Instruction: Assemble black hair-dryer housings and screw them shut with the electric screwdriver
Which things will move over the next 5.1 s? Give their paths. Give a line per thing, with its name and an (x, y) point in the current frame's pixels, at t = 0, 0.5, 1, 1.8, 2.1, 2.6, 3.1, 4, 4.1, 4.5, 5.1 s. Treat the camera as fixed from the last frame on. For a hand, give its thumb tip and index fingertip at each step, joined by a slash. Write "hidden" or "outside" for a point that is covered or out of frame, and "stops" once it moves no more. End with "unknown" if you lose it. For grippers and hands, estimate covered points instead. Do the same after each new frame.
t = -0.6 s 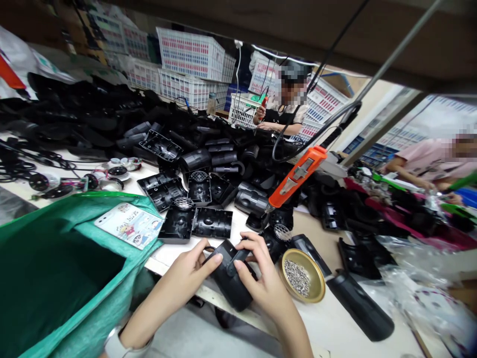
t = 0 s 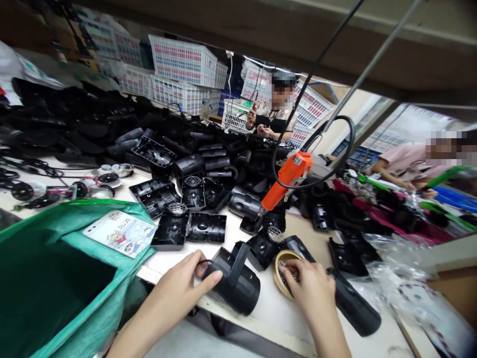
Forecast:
black housing with folding bracket: (234, 280) (228, 285) (232, 286) (226, 284) (226, 284) (226, 284) (227, 284) (229, 273) stops
orange electric screwdriver: (285, 180) (285, 180) (285, 180) (266, 187) (269, 189) (275, 200) (328, 207) (351, 239) (351, 238) (337, 227) (303, 209)
small silver screw: hidden hidden hidden hidden (213, 241) (212, 241) (231, 234) hidden hidden hidden hidden
left hand: (218, 269)/(204, 275) (210, 272)/(214, 253) (248, 290)/(255, 275) (208, 235)/(212, 241) (209, 238)/(212, 242) (208, 239)/(211, 244) (210, 276)/(216, 262) (214, 290)/(237, 258) (215, 290)/(237, 259) stops
right hand: (283, 266)/(283, 267) (286, 263)/(285, 268) (267, 273)/(263, 275) (253, 195)/(257, 192) (243, 193)/(245, 189) (245, 206)/(247, 200) (275, 209)/(278, 201) (290, 236)/(293, 227) (289, 236)/(292, 227) (267, 226)/(272, 223) (259, 219)/(259, 215)

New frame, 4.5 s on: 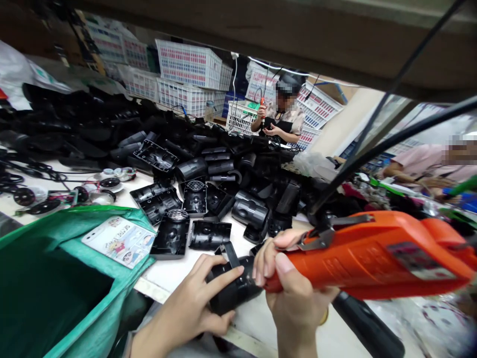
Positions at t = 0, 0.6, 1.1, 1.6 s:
black housing with folding bracket: (233, 285) (233, 285) (223, 282) (225, 282)
orange electric screwdriver: (365, 259) (318, 228) (307, 221) (276, 173)
left hand: (219, 304)/(242, 271) (219, 304)/(243, 271) (206, 311)/(218, 298) (215, 317)/(234, 316)
right hand: (275, 246)/(281, 243) (266, 237)/(266, 232) (284, 225)/(287, 217) (224, 261)/(222, 251)

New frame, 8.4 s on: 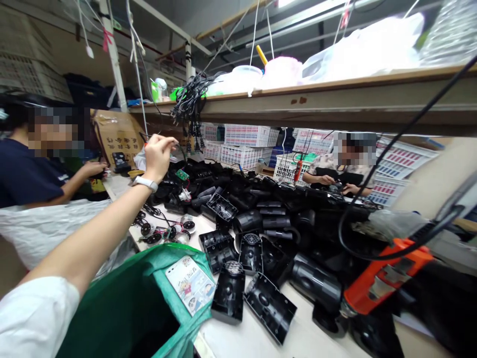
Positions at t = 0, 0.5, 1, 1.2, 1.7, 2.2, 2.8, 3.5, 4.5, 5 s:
left hand: (175, 141)/(177, 141) (276, 175)/(300, 165) outside outside outside unknown

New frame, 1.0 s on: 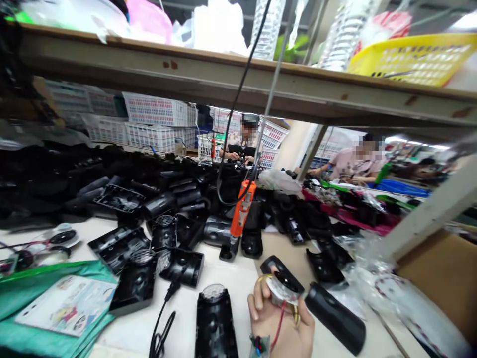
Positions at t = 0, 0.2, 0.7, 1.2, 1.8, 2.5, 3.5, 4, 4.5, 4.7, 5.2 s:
motor module with circuit board and cord: (281, 292) (278, 291) (229, 315) (219, 304) (229, 301) (248, 287) (197, 320) (192, 319) (190, 312) (190, 310) (203, 319)
black housing half with honeycomb front: (216, 323) (216, 323) (216, 323) (216, 323) (216, 323) (218, 329) (180, 304) (180, 304) (184, 303) (185, 303) (202, 314)
left hand: (264, 325)/(261, 290) (295, 329)/(287, 290) (223, 349)/(218, 291) unknown
right hand: (300, 293)/(276, 286) (298, 284)/(267, 290) (256, 305)/(231, 292) (236, 310)/(236, 302) (240, 319)/(246, 285) (248, 303)/(261, 280) (186, 347)/(223, 308) (190, 349)/(215, 304) (197, 343)/(209, 297) (218, 346)/(218, 293) (228, 311)/(222, 276)

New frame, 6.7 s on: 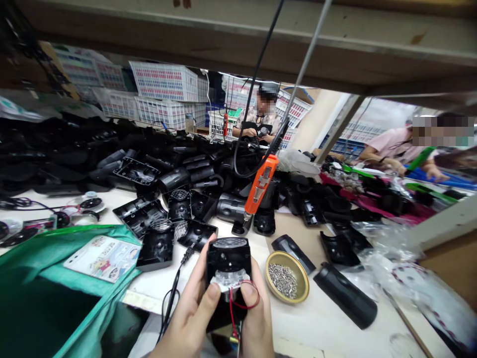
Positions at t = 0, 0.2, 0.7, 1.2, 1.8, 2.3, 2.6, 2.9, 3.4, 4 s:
motor module with circuit board and cord: (230, 280) (228, 278) (218, 276) (187, 246) (198, 258) (194, 252) (203, 262) (205, 262) (199, 266) (200, 256)
black housing half with honeycomb front: (227, 278) (226, 279) (218, 276) (185, 249) (196, 259) (195, 258) (202, 262) (200, 259) (187, 263) (197, 254)
left hand: (215, 275)/(212, 239) (209, 266)/(212, 241) (213, 263)/(205, 239) (191, 244)/(166, 224) (194, 256)/(171, 225) (190, 259)/(174, 229) (211, 270)/(172, 227) (217, 269)/(161, 230) (210, 270)/(145, 250) (209, 265)/(179, 230)
right hand: (243, 273)/(234, 245) (237, 270)/(235, 245) (238, 274)/(238, 248) (221, 292)/(218, 283) (211, 283)/(205, 286) (227, 292)/(222, 290) (234, 266)/(228, 269) (231, 255)/(234, 268) (227, 268)/(217, 276) (231, 285)/(211, 276)

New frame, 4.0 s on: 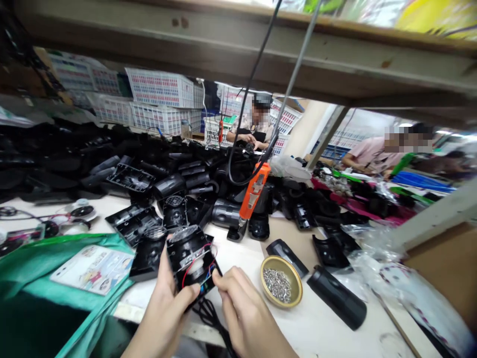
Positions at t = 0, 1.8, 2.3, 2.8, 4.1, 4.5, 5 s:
black housing half with honeycomb front: (193, 262) hidden hidden hidden (202, 273) (202, 274) (207, 271)
black housing cover half: hidden hidden (290, 230) (308, 214) (223, 274) (221, 273) (230, 272)
right hand: (227, 292)/(206, 283) (290, 215)/(292, 212) (295, 219)/(300, 217) (301, 214)/(311, 213) (219, 271)/(230, 239) (218, 271)/(228, 242) (226, 268)/(241, 237)

